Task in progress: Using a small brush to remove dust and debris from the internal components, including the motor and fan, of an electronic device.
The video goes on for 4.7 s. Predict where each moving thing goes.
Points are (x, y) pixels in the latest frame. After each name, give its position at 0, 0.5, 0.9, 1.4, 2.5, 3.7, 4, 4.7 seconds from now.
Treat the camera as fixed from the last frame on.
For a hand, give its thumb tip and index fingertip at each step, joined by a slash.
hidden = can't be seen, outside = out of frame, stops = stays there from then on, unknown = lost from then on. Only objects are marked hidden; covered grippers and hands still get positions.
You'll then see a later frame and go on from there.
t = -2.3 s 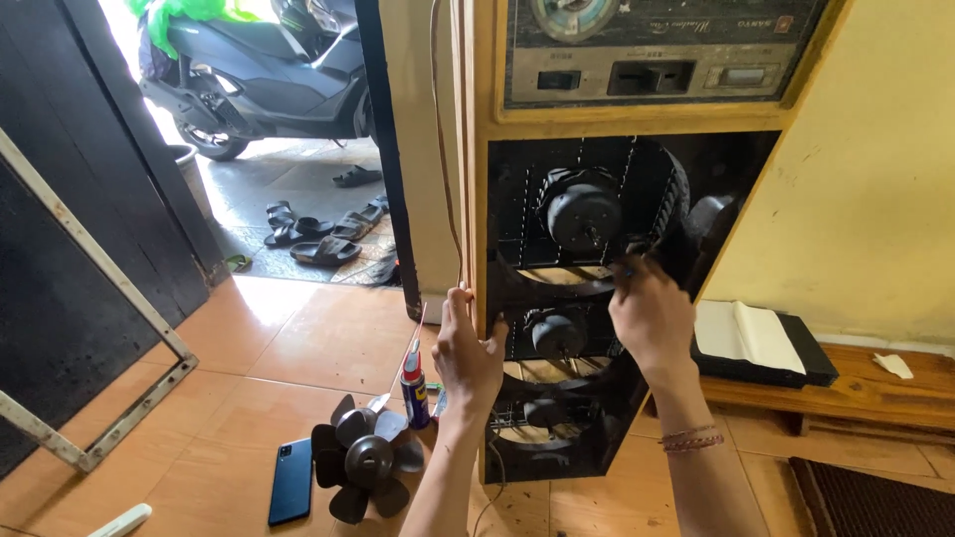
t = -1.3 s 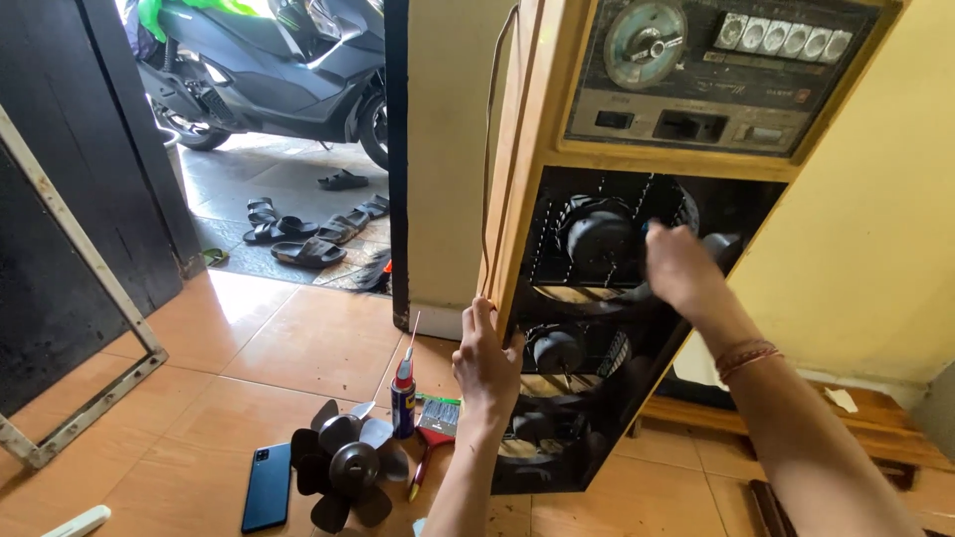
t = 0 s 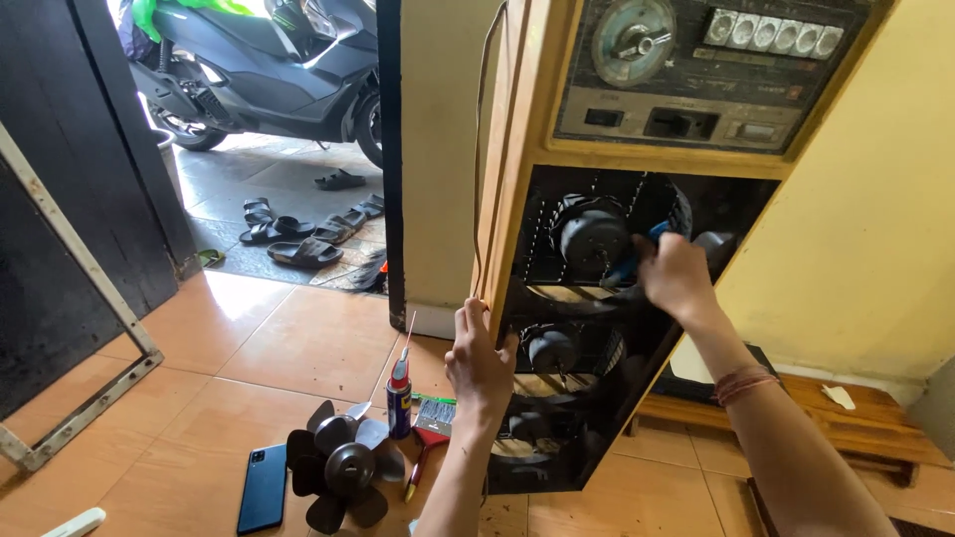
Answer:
small blue-handled brush: (642, 254) (631, 269) (627, 272) (640, 271) (632, 320) (645, 304) (658, 298) (682, 278)
right hand: (631, 250)/(645, 262) (628, 267)/(641, 271) (634, 255)/(628, 287) (622, 267)/(630, 299) (664, 306)/(637, 320) (665, 308)/(636, 305) (689, 312)/(660, 294) (709, 300)/(681, 268)

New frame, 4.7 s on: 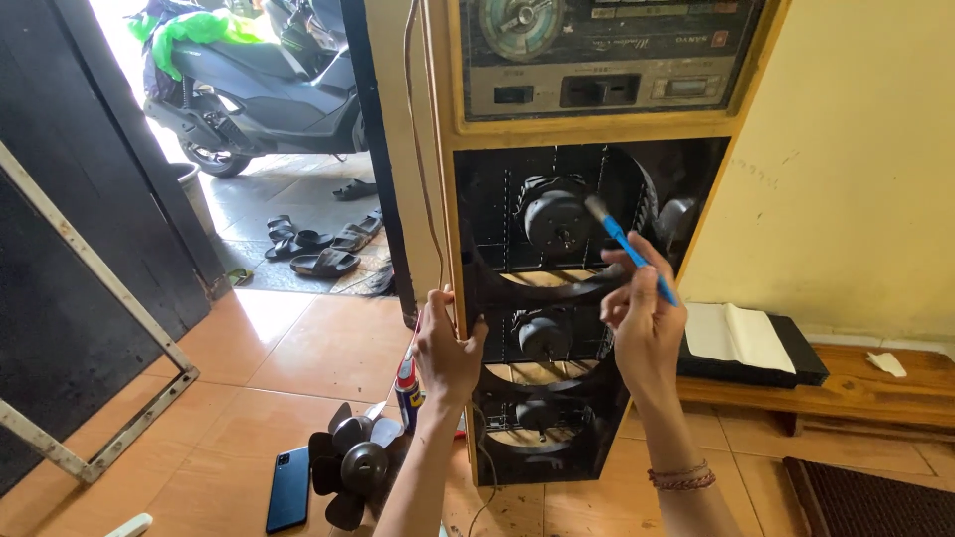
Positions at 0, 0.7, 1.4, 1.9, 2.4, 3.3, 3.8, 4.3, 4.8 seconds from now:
small blue-handled brush: (628, 248) (580, 230) (560, 231) (603, 179) (578, 173) (611, 207) (598, 186) (630, 194) (642, 185)
right hand: (655, 268)/(629, 237) (590, 250)/(577, 218) (583, 235)/(555, 216) (617, 197)/(616, 168) (592, 187)/(587, 164) (616, 218)/(604, 197) (601, 209)/(591, 181) (617, 210)/(626, 189) (642, 236)/(633, 198)

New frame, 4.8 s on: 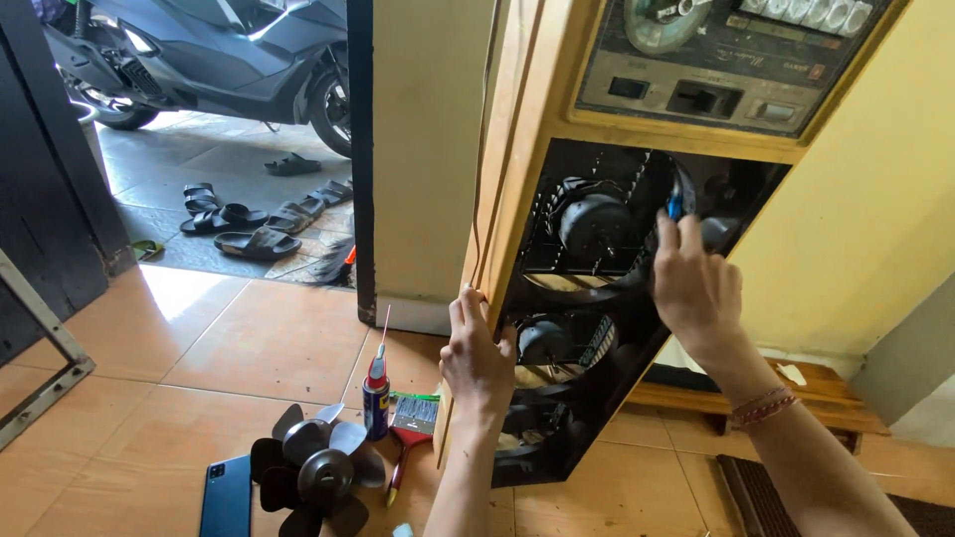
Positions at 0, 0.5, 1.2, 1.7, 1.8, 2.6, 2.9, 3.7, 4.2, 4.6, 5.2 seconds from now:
small blue-handled brush: (675, 204) (672, 206) (665, 245) (656, 224) (660, 210) (624, 217) (649, 199) (546, 266) (591, 213) (570, 229) (582, 226)
right hand: (670, 253)/(662, 216) (656, 244)/(659, 222) (666, 276)/(663, 252) (657, 235)/(652, 230) (664, 213)/(656, 204) (641, 243)/(623, 229) (651, 233)/(633, 213) (578, 269)/(558, 263) (617, 234)/(600, 219) (607, 232)/(588, 221) (609, 235)/(600, 225)

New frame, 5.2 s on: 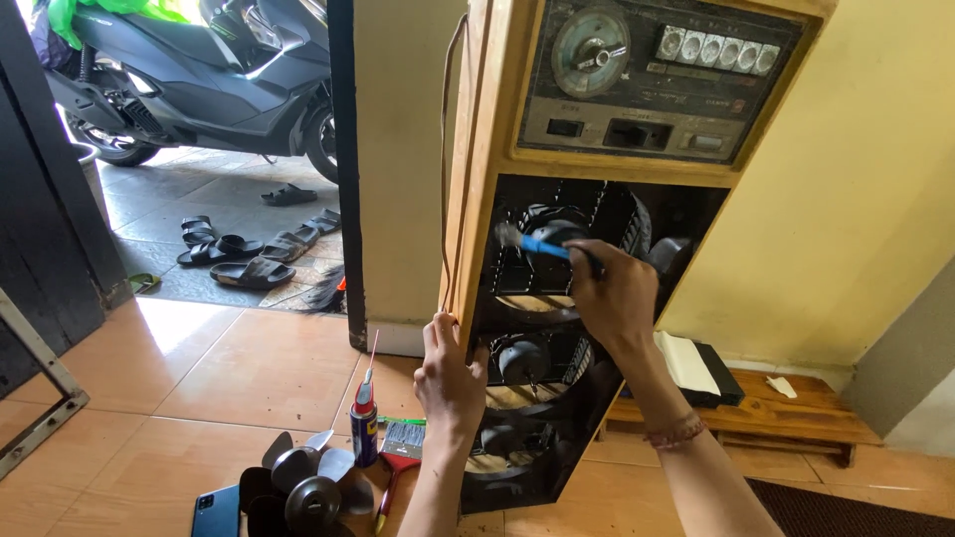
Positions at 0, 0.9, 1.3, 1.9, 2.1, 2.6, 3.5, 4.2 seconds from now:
small blue-handled brush: (546, 248) (561, 234) (562, 225) (594, 275) (597, 279) (586, 304) (597, 312) (576, 238)
left hand: (479, 349)/(454, 325) (480, 348)/(453, 326) (478, 350)/(452, 326) (475, 342)/(447, 325) (476, 341)/(446, 322) (531, 323)/(506, 291) (565, 334)/(538, 294) (478, 339)/(435, 297)
right hand: (571, 255)/(562, 246) (572, 246)/(564, 234) (582, 238)/(572, 221) (643, 287)/(626, 281) (651, 288)/(632, 283) (633, 300)/(623, 294) (644, 301)/(636, 299) (594, 280)/(592, 264)

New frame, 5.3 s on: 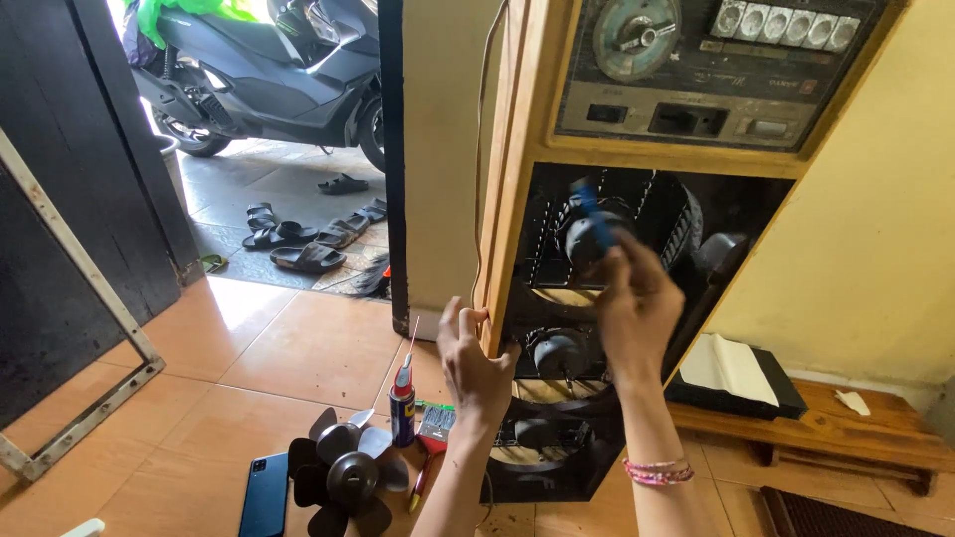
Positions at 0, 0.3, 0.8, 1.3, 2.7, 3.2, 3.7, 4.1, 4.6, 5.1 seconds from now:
small blue-handled brush: (600, 225) (596, 241) (631, 214) (562, 265) (607, 208) (645, 205) (587, 220) (630, 206) (594, 211) (562, 270)
right hand: (614, 257)/(607, 231) (605, 258)/(595, 238) (644, 247)/(632, 232) (554, 271)/(545, 267) (634, 232)/(615, 226) (666, 236)/(646, 238) (614, 237)/(604, 230) (649, 243)/(632, 236) (631, 227)/(621, 223) (587, 254)/(587, 257)

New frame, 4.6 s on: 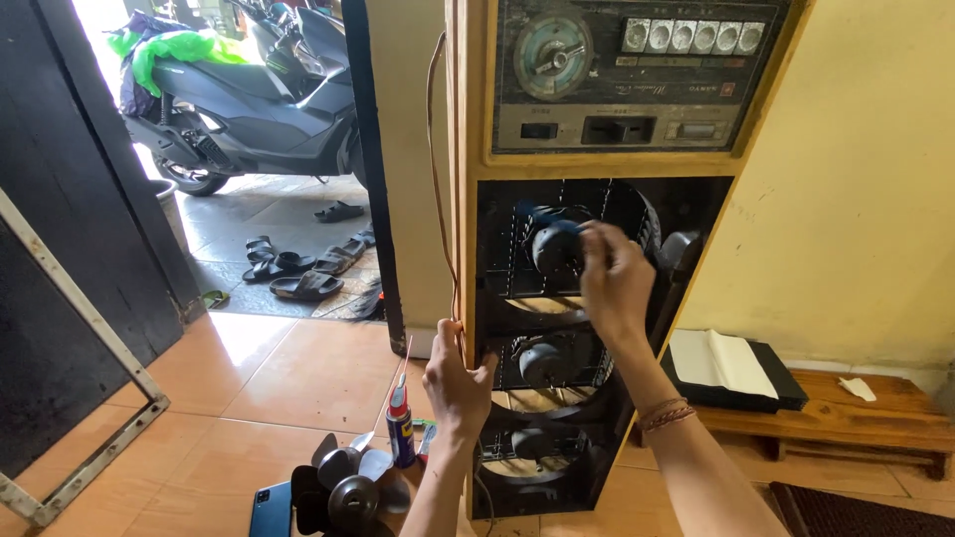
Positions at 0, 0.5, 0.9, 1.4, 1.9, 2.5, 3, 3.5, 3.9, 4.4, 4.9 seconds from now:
small blue-handled brush: (555, 222) (530, 281) (508, 277) (545, 284) (520, 304) (582, 308) (534, 282) (530, 261) (518, 265) (555, 288) (548, 297)
right hand: (591, 234)/(583, 231) (552, 263)/(553, 266) (534, 273)/(533, 272) (564, 295)/(565, 283) (548, 309)/(529, 309) (592, 294)/(583, 305) (548, 306)/(538, 288) (543, 301)/(534, 273) (533, 294)/(522, 273) (608, 297)/(582, 285) (598, 309)/(577, 301)

